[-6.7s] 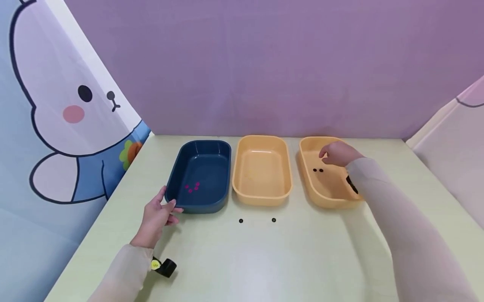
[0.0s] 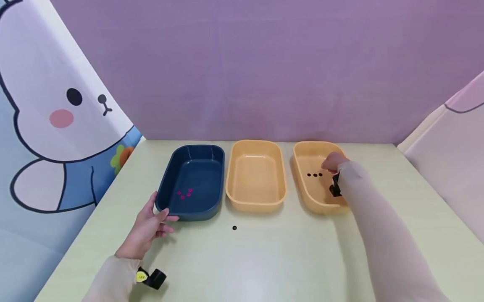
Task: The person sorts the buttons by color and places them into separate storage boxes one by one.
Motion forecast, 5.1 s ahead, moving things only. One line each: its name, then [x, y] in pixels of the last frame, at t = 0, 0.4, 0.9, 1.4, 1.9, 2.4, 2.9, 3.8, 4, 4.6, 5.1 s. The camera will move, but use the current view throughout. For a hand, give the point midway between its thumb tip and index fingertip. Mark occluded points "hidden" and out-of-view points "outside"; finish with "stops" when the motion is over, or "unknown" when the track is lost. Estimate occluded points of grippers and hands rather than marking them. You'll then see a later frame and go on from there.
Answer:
small black button: [234, 227] [234, 227] [234, 227] [234, 227] [234, 227] [235, 226] [235, 227] [237, 228] [239, 228] [266, 227] [290, 219]
right hand: [325, 168] [310, 171] [279, 194] [243, 222] [234, 228] [235, 229] [238, 230] [240, 229] [242, 229] [268, 231] [292, 221]

